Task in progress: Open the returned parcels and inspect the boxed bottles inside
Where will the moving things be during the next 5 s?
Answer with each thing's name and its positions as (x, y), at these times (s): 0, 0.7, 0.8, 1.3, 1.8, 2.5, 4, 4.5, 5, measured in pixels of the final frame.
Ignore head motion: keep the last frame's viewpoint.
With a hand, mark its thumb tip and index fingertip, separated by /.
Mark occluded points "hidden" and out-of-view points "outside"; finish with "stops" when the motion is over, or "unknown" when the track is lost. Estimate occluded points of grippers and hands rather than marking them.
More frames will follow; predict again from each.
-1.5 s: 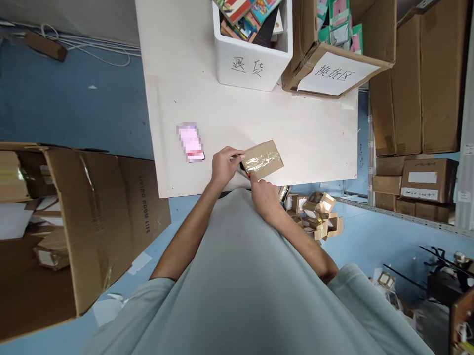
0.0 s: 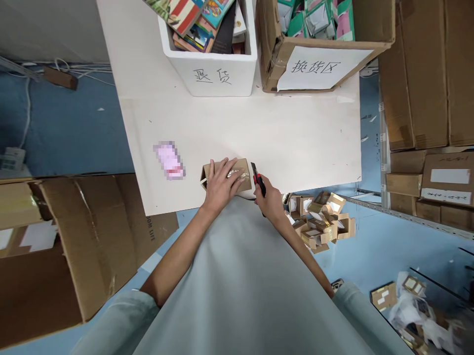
small brown cardboard parcel: (227, 177) (227, 177) (227, 177) (225, 177) (228, 178) (225, 180) (240, 162) (239, 165) (240, 161)
red and black utility knife: (258, 180) (255, 185) (253, 186) (247, 180) (250, 187) (282, 170) (286, 176) stops
left hand: (244, 179)/(246, 172) (244, 179)/(246, 173) (243, 179)/(246, 173) (242, 180)/(245, 173) (242, 178)/(246, 174) (238, 183)/(236, 168) (215, 168)/(217, 176) (228, 183)/(210, 161) (223, 180)/(229, 159)
right hand: (257, 186)/(255, 176) (254, 191)/(255, 178) (253, 191)/(254, 179) (253, 192)/(254, 172) (256, 198)/(255, 180) (280, 174)/(284, 164) (270, 163)/(263, 174) (262, 145)/(261, 146) (261, 144)/(261, 142)

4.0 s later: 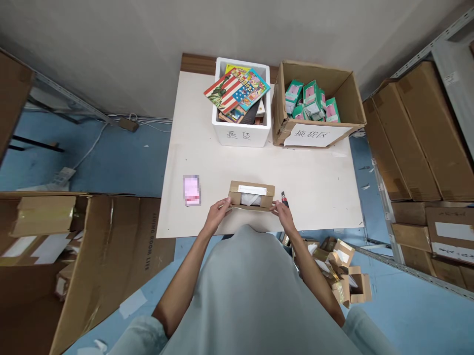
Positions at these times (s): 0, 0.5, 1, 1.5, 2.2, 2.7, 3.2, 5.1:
white packing paper: (250, 199) (250, 199) (250, 199) (250, 199) (250, 199) (251, 197) (251, 196) (247, 170)
green and pink product box: hidden hidden hidden (266, 195) (266, 195) hidden hidden (254, 198)
left hand: (231, 199)/(231, 207) (238, 214)/(227, 194) (234, 210)/(242, 193) (232, 210)/(235, 192) (234, 206)/(230, 187) (244, 201)/(251, 193) (246, 196)/(250, 197) unknown
right hand: (276, 200)/(270, 209) (271, 185)/(269, 185) (270, 183)/(270, 182) (269, 204)/(272, 198) (270, 210)/(271, 194) (258, 200)/(253, 192) (254, 198)/(249, 197) (262, 214)/(260, 194)

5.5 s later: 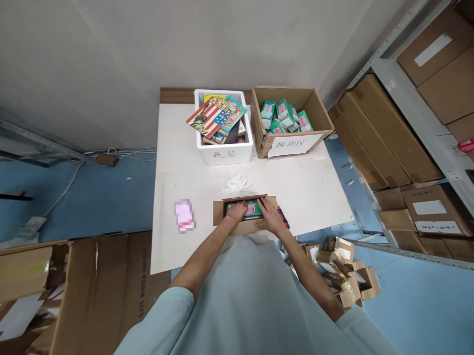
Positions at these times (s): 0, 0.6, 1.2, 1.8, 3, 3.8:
green and pink product box: (249, 209) (249, 204) (292, 198) (294, 199) (297, 202) (297, 202)
left hand: (244, 219)/(250, 205) (243, 215)/(244, 202) (281, 198)/(277, 193) (262, 200)/(256, 199) (238, 201)/(232, 178) (230, 180)/(235, 177)
right hand: (258, 225)/(256, 199) (259, 216)/(267, 197) (294, 206)/(301, 191) (293, 202)/(296, 193) (249, 202)/(238, 181) (244, 179)/(240, 176)

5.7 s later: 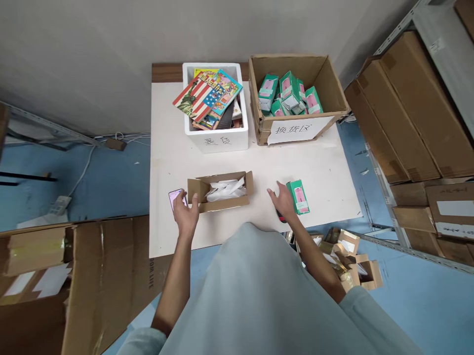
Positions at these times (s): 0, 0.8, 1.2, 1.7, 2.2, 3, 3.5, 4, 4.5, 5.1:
green and pink product box: (298, 196) (279, 194) (280, 194) (285, 192) (295, 207) (298, 213) (299, 210) (299, 213) (297, 213) (293, 195)
left hand: (197, 195)/(189, 190) (290, 187)/(286, 184) (296, 184)/(284, 181) (298, 184)/(283, 176) (297, 183)/(291, 173) (291, 195)/(296, 191) (286, 190)/(289, 187) (295, 200)/(297, 189) (287, 205)/(288, 194) (272, 154)/(261, 148)
right hand: (269, 189)/(275, 183) (298, 212)/(287, 208) (308, 207)/(291, 200) (294, 210)/(300, 185) (316, 221)/(298, 210) (321, 227)/(301, 217) (319, 225)/(301, 214) (314, 224)/(300, 217) unknown

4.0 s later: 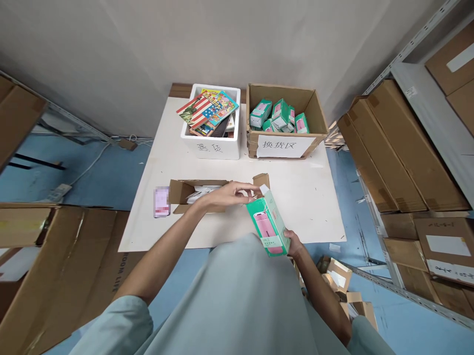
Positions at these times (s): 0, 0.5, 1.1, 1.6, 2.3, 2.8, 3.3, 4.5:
green and pink product box: (268, 223) (263, 220) (270, 206) (274, 196) stops
white bottle with silver lid: hidden hidden (246, 169) (254, 187) (265, 200) (262, 201) (258, 201) (263, 203)
left hand: (255, 202)/(262, 195) (249, 208)/(255, 199) (243, 159)/(238, 155) (253, 173)/(247, 169) (250, 173)/(256, 175) (252, 181)/(247, 178) (250, 180)/(247, 178) (247, 186)/(246, 186)

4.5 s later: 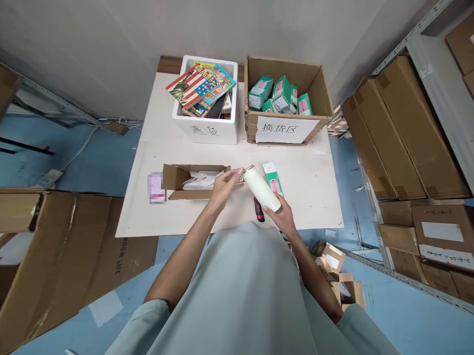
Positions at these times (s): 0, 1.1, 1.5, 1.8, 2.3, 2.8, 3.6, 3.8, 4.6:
green and pink product box: (274, 182) (274, 181) (270, 183) (273, 187) (270, 193) (263, 190) (239, 185) (240, 186) (209, 192)
white bottle with silver lid: (261, 188) (258, 188) (244, 168) (253, 167) (260, 159) (257, 153) (228, 163) (223, 168) hidden
left hand: (245, 170)/(244, 171) (248, 177)/(243, 169) (236, 158)/(225, 154) (244, 152)/(235, 145) (260, 155)/(250, 136) (261, 162)/(255, 136) (238, 172)/(232, 155) (233, 175)/(225, 159) (209, 170)/(213, 156)
right hand: (263, 206)/(269, 192) (268, 195)/(280, 187) (268, 198)/(274, 188) (270, 206)/(275, 191) (268, 209)/(272, 192) (262, 209)/(267, 190) (237, 201)/(249, 181) (231, 198)/(242, 185) (219, 208)/(227, 185)

